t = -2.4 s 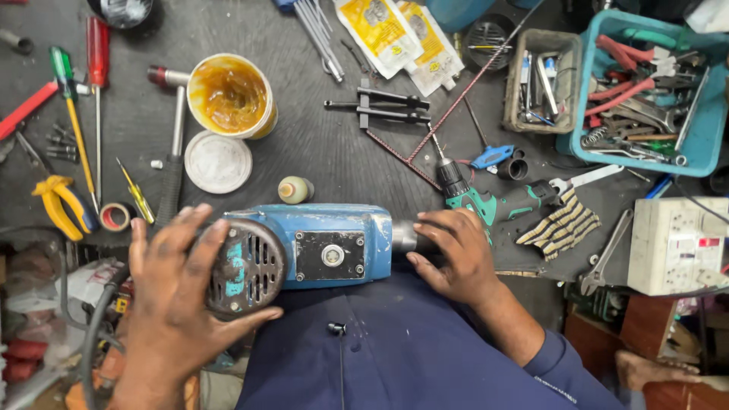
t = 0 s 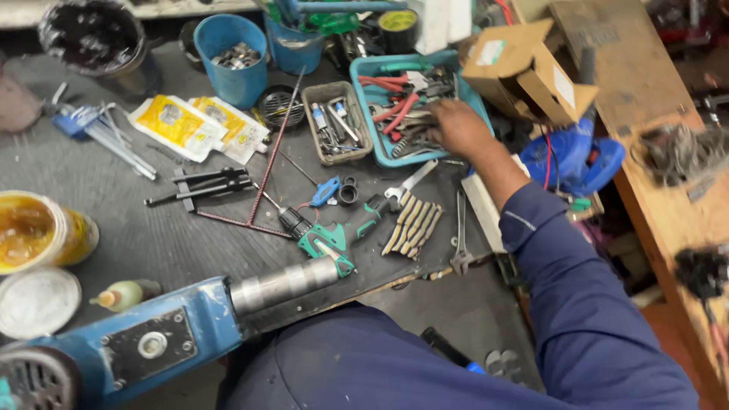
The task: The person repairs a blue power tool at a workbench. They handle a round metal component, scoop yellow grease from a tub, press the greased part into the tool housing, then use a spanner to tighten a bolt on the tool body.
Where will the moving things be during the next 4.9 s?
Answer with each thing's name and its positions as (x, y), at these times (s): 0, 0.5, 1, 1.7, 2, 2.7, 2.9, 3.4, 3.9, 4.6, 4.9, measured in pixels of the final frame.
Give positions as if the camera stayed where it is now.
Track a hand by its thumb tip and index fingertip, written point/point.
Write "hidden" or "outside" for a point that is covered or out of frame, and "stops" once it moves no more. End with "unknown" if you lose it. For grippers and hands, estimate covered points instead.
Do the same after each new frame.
blue power tool: (128, 347) (128, 347) (109, 359) (135, 352) (146, 350) (155, 345) (145, 346) (138, 353) (133, 350) (193, 340) (207, 334)
large silver open-ended spanner: hidden hidden (512, 131) (221, 382) outside outside outside outside outside (210, 406) (206, 409)
right hand: (433, 135)/(427, 111) (471, 106)/(466, 103) (535, 120)/(533, 113) (198, 402)/(189, 362) outside/(180, 376) outside outside outside outside outside outside

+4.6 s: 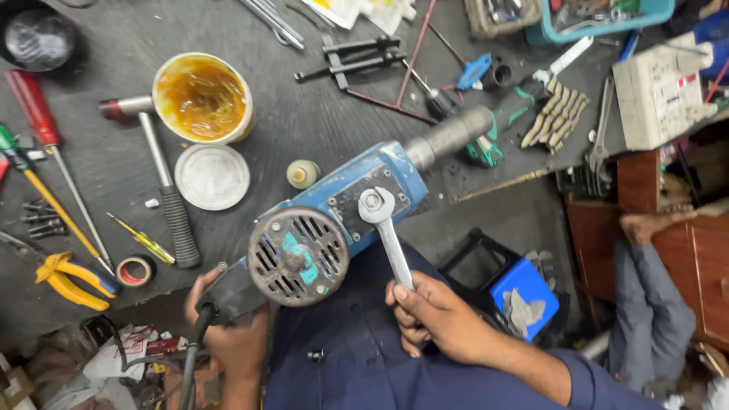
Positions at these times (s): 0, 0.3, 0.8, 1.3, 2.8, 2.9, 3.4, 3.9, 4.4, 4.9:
blue power tool: (345, 216) (344, 213) (341, 210) (333, 203) (344, 208) (345, 211) (350, 225) (361, 219) (370, 220) (362, 226)
large silver open-ended spanner: (399, 268) (399, 270) (409, 264) (453, 186) (482, 95) (482, 95) (482, 95) (482, 95) (478, 85) (483, 176)
left hand: (261, 301)/(211, 292) (243, 244)/(225, 252) (225, 244)/(223, 249) (218, 224)/(207, 234) (235, 235)/(210, 225) (237, 241)/(206, 228) (278, 334)/(271, 346) (364, 219)/(360, 195) (361, 226)/(360, 203) (354, 224)/(354, 199)
right hand: (398, 289)/(394, 304) (398, 292)/(391, 305) (408, 287)/(409, 300) (478, 212)/(473, 201) (364, 228)/(375, 202) (366, 224)/(377, 203) (373, 226)/(384, 206) (374, 222)/(383, 201) (459, 102)/(465, 79) (474, 186)/(462, 167)

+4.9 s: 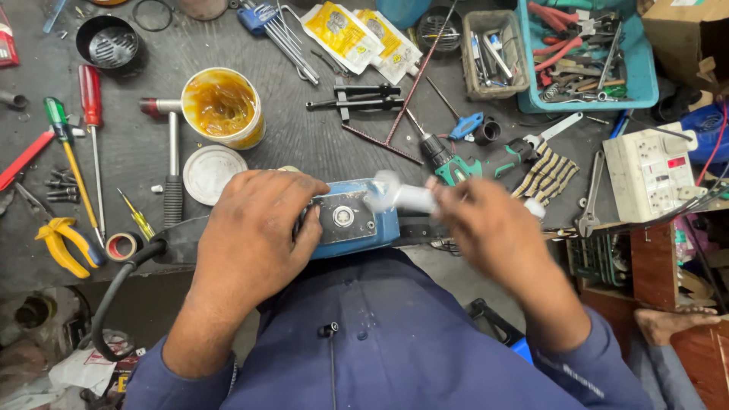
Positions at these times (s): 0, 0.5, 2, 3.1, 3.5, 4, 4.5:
blue power tool: (321, 219) (325, 217) (314, 225) (328, 227) (326, 233) stops
large silver open-ended spanner: (450, 203) (405, 257) (416, 188) (337, 150) (388, 196) (404, 240) (413, 246)
left hand: (315, 215)/(318, 191) (314, 220)/(322, 192) (268, 214)/(257, 174) (356, 205)/(348, 181) (349, 213)/(355, 189) (356, 230)/(365, 217) (350, 231)/(354, 217)
right hand: (446, 216)/(435, 196) (399, 279)/(388, 245) (418, 203)/(381, 187) (355, 212)/(411, 78) (404, 184)/(358, 152) (463, 263)/(378, 211) (471, 274)/(395, 227)

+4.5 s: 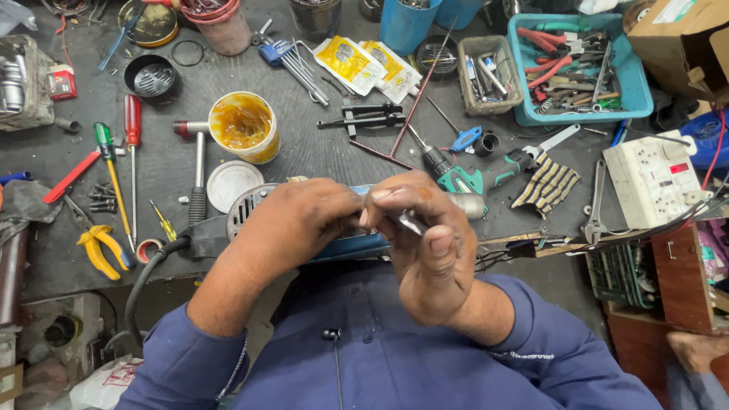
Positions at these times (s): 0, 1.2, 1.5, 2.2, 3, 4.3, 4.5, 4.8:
blue power tool: (328, 230) (332, 218) (337, 222) (331, 215) (317, 214) (318, 215) (321, 211) (324, 212)
large silver open-ended spanner: (399, 219) (520, 179) (480, 190) (451, 148) (406, 110) (406, 110) (423, 121) (424, 123)
left hand: (352, 226)/(356, 213) (348, 221)/(344, 212) (350, 220)/(339, 212) (328, 198)/(326, 169) (302, 225)/(291, 186) (306, 232)/(297, 190) stops
right hand: (448, 240)/(385, 207) (609, 165)/(531, 157) (456, 196)/(466, 178) (430, 187)/(434, 175) (347, 229)/(356, 214) (378, 206)/(379, 197) (426, 136)/(449, 135) (413, 128)/(446, 109)

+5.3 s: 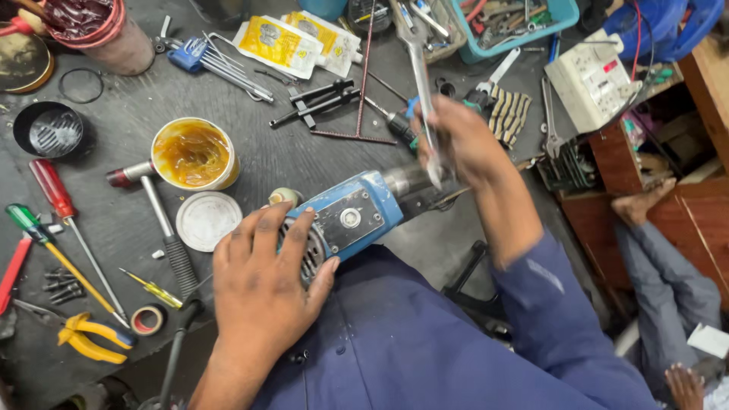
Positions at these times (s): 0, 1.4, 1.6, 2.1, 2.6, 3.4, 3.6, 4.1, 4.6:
blue power tool: (330, 228) (332, 231) (330, 232) (322, 230) (319, 221) (337, 220) (339, 219) (336, 221) (347, 219)
large silver open-ended spanner: (425, 102) (349, 308) (345, 305) (419, 227) (324, 161) (459, 146) (450, 183) (457, 208) (418, 251)
left hand: (333, 263)/(306, 212) (328, 271)/(306, 212) (325, 269)/(303, 210) (329, 268)/(289, 210) (288, 258)/(224, 219) (342, 243)/(349, 213) (352, 223)/(349, 213) (346, 220)/(329, 211) (353, 240)/(338, 183)
right hand: (434, 115)/(420, 114) (345, 297)/(336, 304) (345, 292)/(334, 301) (416, 234)/(434, 252) (306, 158)/(318, 135) (448, 176)/(440, 186) (446, 201)/(438, 213) (444, 220)/(436, 233) (407, 254)/(406, 275)

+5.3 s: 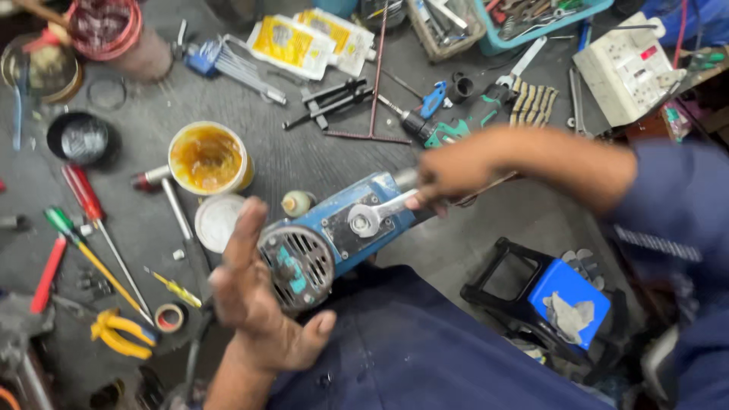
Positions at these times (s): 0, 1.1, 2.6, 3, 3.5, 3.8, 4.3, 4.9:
blue power tool: (339, 230) (348, 240) (352, 240) (353, 245) (349, 247) (345, 247) (339, 257) (350, 241)
large silver open-ended spanner: (427, 192) (408, 280) (347, 312) (338, 310) (398, 287) (436, 232) (340, 92) (454, 226)
left hand: (332, 314)/(218, 262) (348, 308)/(321, 217) (342, 300)/(299, 211) (339, 291)/(301, 211) (344, 295)/(305, 215) (347, 294)/(314, 220) (299, 269)/(276, 214) (330, 295)/(334, 238)
right hand: (411, 210)/(450, 215) (401, 280)/(399, 315) (351, 288)/(336, 303) (342, 285)/(327, 293) (384, 276)/(384, 285) (417, 232)/(427, 255) (334, 135)/(353, 116) (450, 228)/(449, 242)

